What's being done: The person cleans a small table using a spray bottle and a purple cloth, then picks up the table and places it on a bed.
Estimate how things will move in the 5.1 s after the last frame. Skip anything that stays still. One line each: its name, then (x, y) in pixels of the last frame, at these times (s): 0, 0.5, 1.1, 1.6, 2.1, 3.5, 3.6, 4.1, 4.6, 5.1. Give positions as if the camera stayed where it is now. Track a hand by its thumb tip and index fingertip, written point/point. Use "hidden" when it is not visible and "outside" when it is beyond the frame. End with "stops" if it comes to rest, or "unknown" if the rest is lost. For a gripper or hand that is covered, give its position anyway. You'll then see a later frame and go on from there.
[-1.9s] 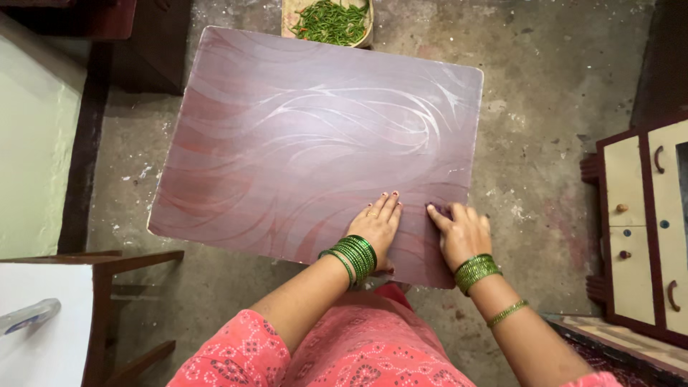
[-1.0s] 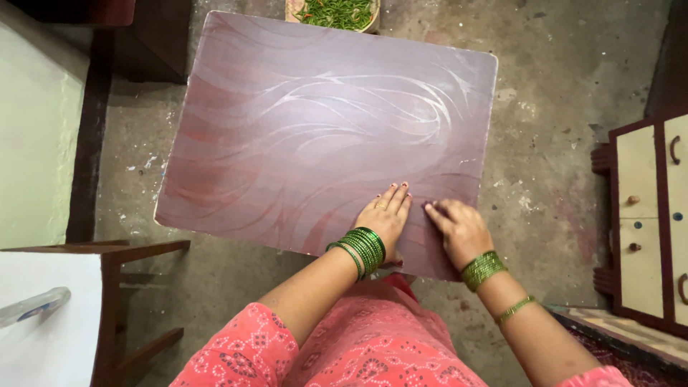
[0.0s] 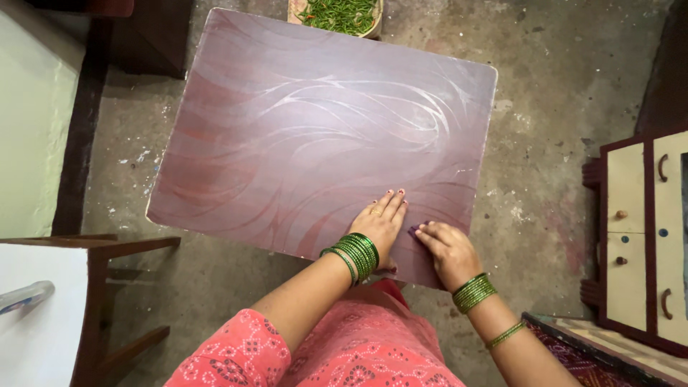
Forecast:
purple cloth: (419, 232) (446, 132) (436, 208) (454, 161) (445, 185) (437, 180) (431, 202) (441, 241) (426, 249) (389, 294)
left hand: (392, 270)/(403, 200) (389, 268)/(402, 199) (390, 270)/(400, 200) (391, 269)/(402, 200) (393, 270)/(402, 199) (392, 274)/(401, 202) (392, 277)/(402, 205) (396, 284)/(391, 230) (336, 317)/(325, 283) (277, 371)/(259, 343)
right hand: (433, 244)/(418, 230) (452, 136)/(444, 130) (447, 222)/(432, 207) (458, 169)/(448, 160) (451, 196)/(438, 184) (446, 196)/(432, 179) (438, 219)/(423, 200) (447, 228)/(441, 216) (430, 243)/(423, 226) (387, 269)/(377, 266)

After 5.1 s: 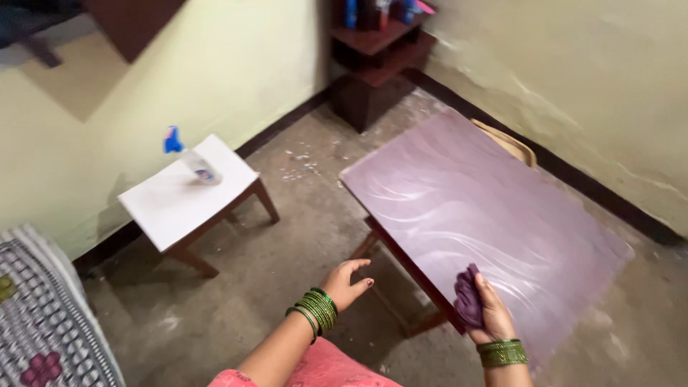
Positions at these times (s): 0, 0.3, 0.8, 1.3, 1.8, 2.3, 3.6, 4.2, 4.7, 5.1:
purple cloth: (469, 298) (421, 266) (349, 228) (349, 233) (301, 209) (378, 276) (516, 352) (442, 292) (359, 237) (339, 229)
clear spray bottle with blue nozzle: (195, 162) (195, 162) (206, 175) (209, 179) (255, 213) (364, 282) (439, 346) (341, 280) (262, 208) (215, 181)
left hand: (370, 281)/(366, 260) (299, 245)/(294, 230) (200, 167)/(177, 162) (192, 144)/(184, 145) (237, 171)/(233, 171) (389, 243)/(384, 229) (508, 367)/(483, 351) (369, 256)/(363, 255) (259, 176)/(255, 175) (208, 147)/(199, 149)
right hand: (481, 275)/(471, 274) (430, 244)/(421, 246) (354, 203)/(349, 210) (354, 217)/(350, 221) (287, 207)/(303, 202) (360, 275)/(377, 269) (534, 350)/(527, 327) (448, 284)/(448, 276) (365, 218)/(362, 219) (338, 217)/(339, 215)

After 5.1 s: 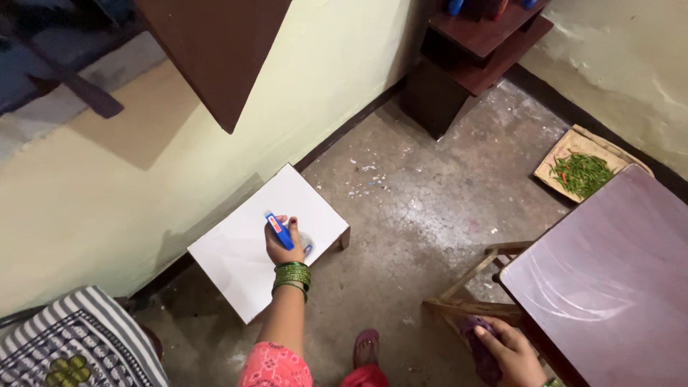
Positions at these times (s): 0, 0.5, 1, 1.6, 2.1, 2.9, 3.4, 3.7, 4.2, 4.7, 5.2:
purple cloth: (480, 346) (476, 353) (473, 331) outside outside outside outside outside outside outside outside
clear spray bottle with blue nozzle: (290, 239) (282, 234) (278, 231) stops
left hand: (295, 219)/(283, 220) (288, 215)/(263, 211) (308, 234)/(264, 239) (459, 297)/(443, 268) outside outside outside outside outside stops
right hand: (479, 331)/(473, 319) (475, 348)/(474, 327) (485, 319)/(473, 309) (608, 386)/(580, 376) outside outside outside outside outside outside outside

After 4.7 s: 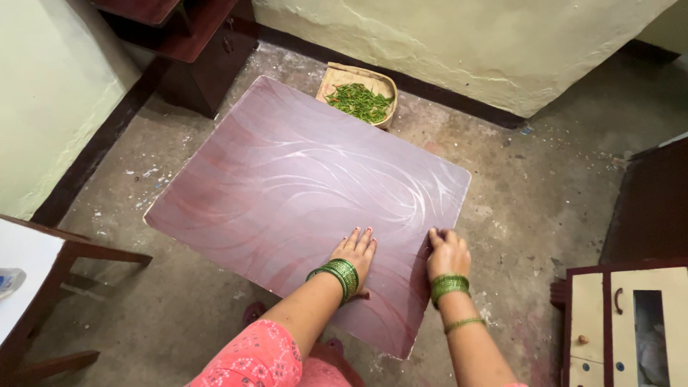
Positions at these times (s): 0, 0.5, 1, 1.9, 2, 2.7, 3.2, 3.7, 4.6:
purple cloth: (441, 233) (438, 228) (437, 231) (433, 228) (430, 231) (426, 244) (422, 247) (412, 246) (415, 239)
right hand: (436, 244)/(429, 232) (435, 239)/(427, 225) (436, 243)/(424, 229) (430, 237)/(421, 225) (425, 240)/(416, 230) (431, 255)/(415, 239) (432, 259)/(413, 242) (414, 261)/(400, 241) (419, 250)/(406, 233)

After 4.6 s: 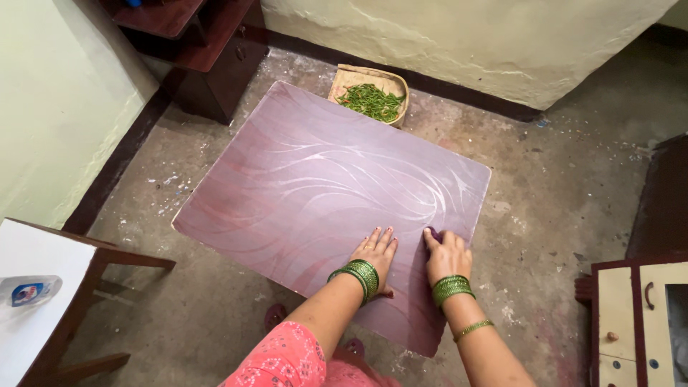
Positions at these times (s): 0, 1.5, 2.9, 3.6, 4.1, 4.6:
purple cloth: (435, 235) (433, 226) (450, 245) (471, 262) (460, 295) (459, 259)
left hand: (392, 297)/(395, 236) (369, 308)/(369, 241) stops
right hand: (440, 246)/(427, 229) (432, 234)/(423, 220) (453, 255)/(440, 238) (471, 278)/(455, 255) (460, 313)/(447, 288) (457, 274)/(444, 254)

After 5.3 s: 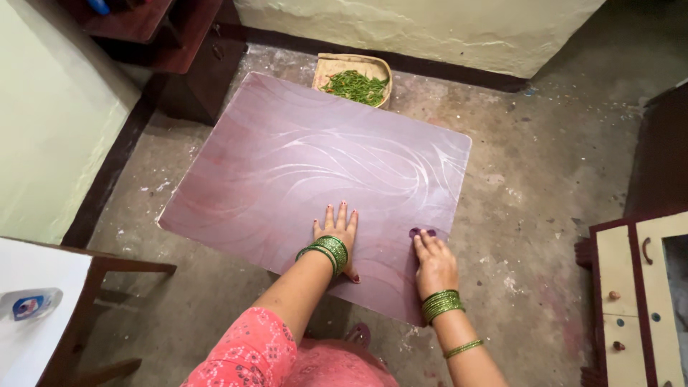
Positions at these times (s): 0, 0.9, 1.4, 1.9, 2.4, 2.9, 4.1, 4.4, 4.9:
purple cloth: (423, 235) (415, 179) (379, 261) (450, 174) (361, 168) (407, 149) (451, 209) (427, 227) (437, 189)
right hand: (428, 258)/(417, 236) (425, 195)/(411, 180) (398, 284)/(375, 264) (449, 189)/(441, 174) (356, 178)/(356, 169) (408, 165)/(401, 147) (446, 229)/(441, 207) (426, 239)/(431, 220) (445, 206)/(436, 188)

